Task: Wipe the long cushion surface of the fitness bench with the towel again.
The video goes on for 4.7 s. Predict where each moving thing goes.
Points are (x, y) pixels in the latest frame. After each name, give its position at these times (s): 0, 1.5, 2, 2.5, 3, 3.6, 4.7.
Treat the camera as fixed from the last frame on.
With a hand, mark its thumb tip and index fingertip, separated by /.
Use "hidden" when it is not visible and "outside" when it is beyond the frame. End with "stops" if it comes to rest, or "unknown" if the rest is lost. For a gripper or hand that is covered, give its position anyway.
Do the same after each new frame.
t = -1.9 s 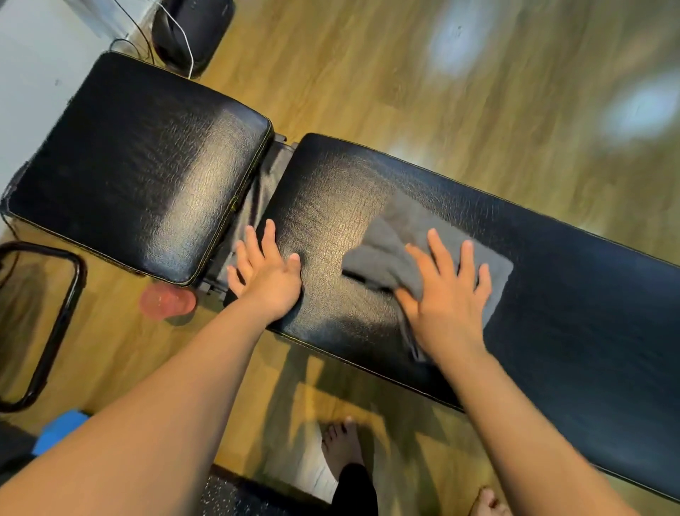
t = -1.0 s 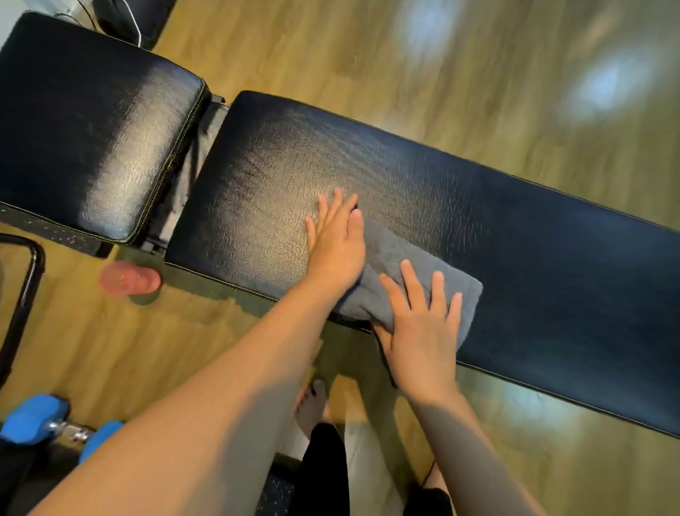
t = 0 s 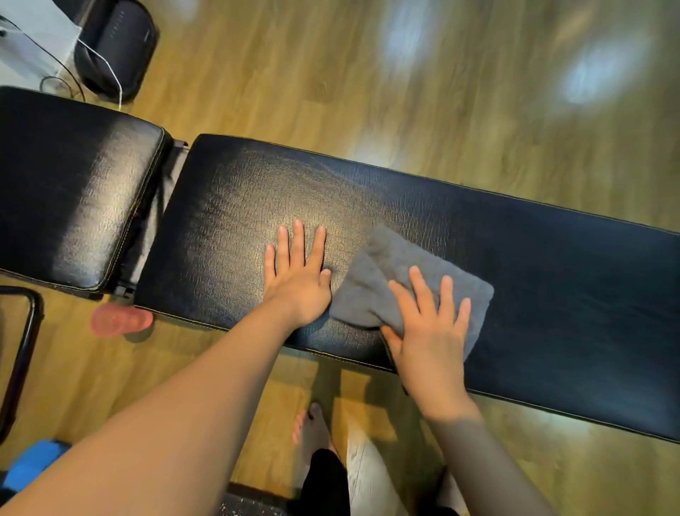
gray towel: (412, 293) (469, 333) (535, 218) (520, 341) (560, 324) (614, 309) (659, 273)
left hand: (324, 266)/(317, 224) (384, 263)/(353, 227) (384, 262)/(354, 226) (382, 262)/(353, 226) (497, 297)/(476, 262) (513, 304)/(476, 267) (508, 308)/(474, 270)
right hand: (384, 334)/(394, 290) (453, 382)/(456, 331) (507, 225)/(527, 191) (487, 387)/(503, 335) (533, 352)/(541, 309) (579, 336)/(593, 297) (631, 291)/(649, 258)

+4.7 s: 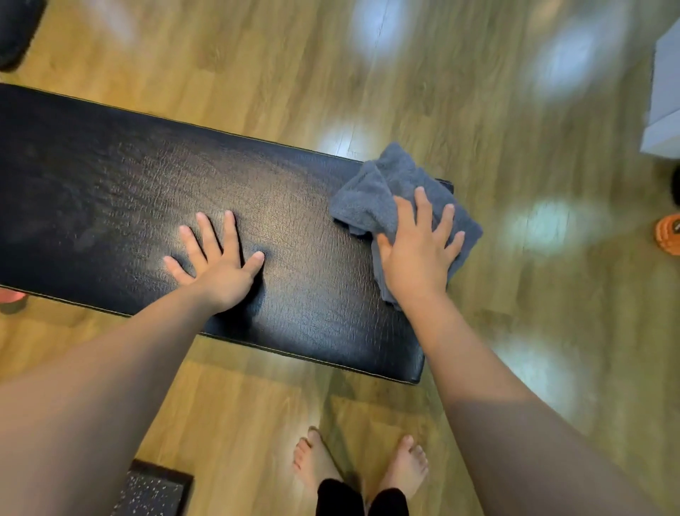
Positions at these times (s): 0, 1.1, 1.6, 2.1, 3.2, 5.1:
gray towel: (404, 216) (378, 314) (297, 293) (164, 261) outside (391, 235)
left hand: (261, 253)/(230, 216) (258, 246)/(225, 210) (199, 232)/(211, 214) outside outside (393, 272)/(415, 233)
right hand: (379, 235)/(397, 201) (338, 345)/(357, 290) (261, 322)/(276, 265) (134, 286)/(147, 234) outside (371, 236)/(393, 205)

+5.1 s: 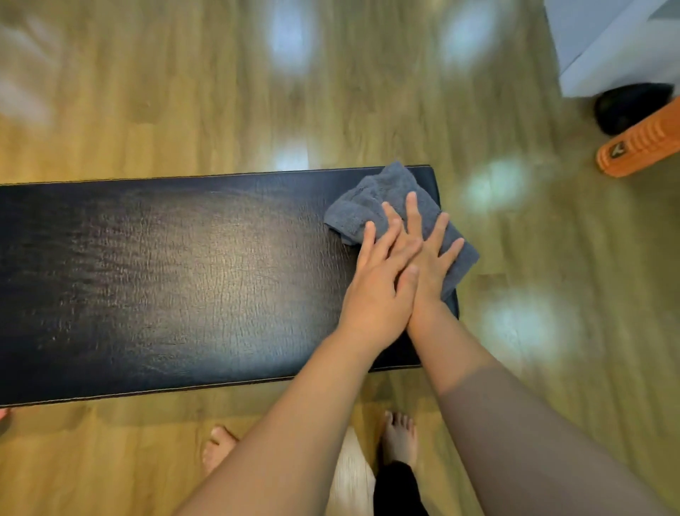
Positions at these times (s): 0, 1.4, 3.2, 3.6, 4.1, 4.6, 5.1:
gray towel: (399, 229) (4, 241) outside outside outside outside outside
left hand: (417, 263)/(426, 220) outside outside outside outside outside outside
right hand: (379, 236)/(389, 201) outside outside outside outside outside outside

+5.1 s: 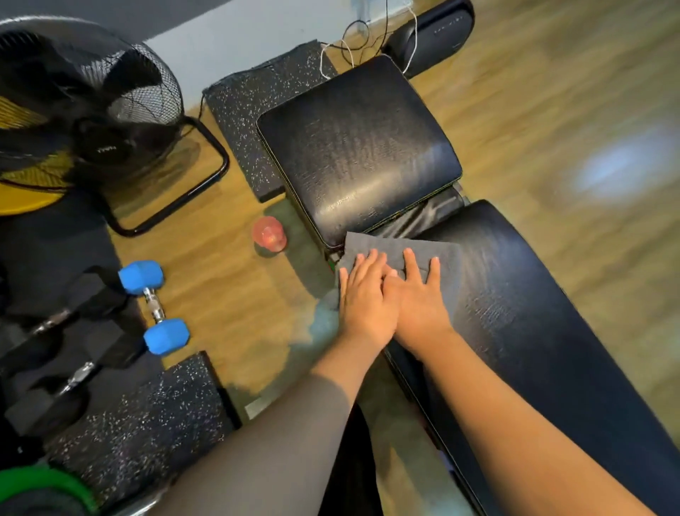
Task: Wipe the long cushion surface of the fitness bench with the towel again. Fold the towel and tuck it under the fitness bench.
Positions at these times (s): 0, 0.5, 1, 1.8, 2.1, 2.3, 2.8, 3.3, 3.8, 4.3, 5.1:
gray towel: (402, 279) (502, 380) outside outside (663, 484) (595, 395) (458, 277) (488, 430) outside outside outside
left hand: (389, 273)/(383, 250) (496, 387)/(491, 353) (545, 437)/(533, 396) (545, 439)/(530, 395) (545, 435)/(542, 400) (484, 364)/(474, 331) (380, 291)/(364, 275) (452, 419)/(420, 383) outside outside outside
right hand: (372, 295)/(368, 251) (455, 393)/(469, 346) outside outside (609, 461)/(647, 441) (549, 380)/(586, 355) (424, 291)/(436, 261) (455, 450)/(453, 417) outside outside outside

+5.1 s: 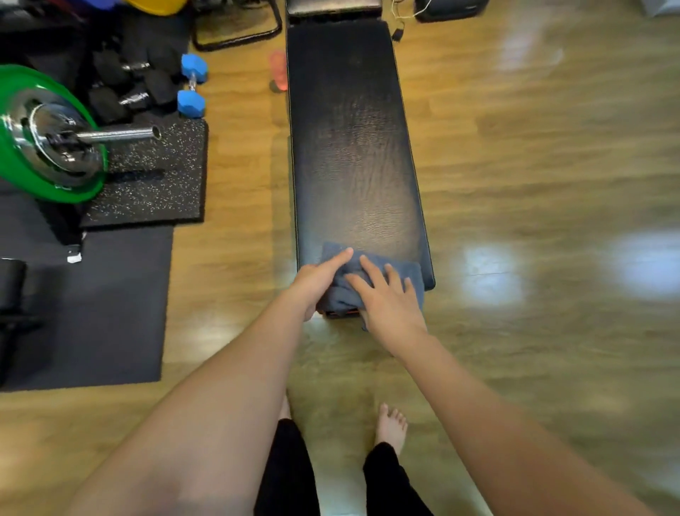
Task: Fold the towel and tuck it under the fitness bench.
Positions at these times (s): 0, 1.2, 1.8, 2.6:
gray towel: (370, 285) (371, 329) (368, 320) (367, 320)
left hand: (355, 253)/(346, 272) (343, 329)/(345, 319) (339, 314)/(336, 331) (364, 320)/(358, 305)
right hand: (363, 301)/(349, 272) (399, 327)/(399, 322) (388, 309)/(393, 322) (382, 325)/(387, 299)

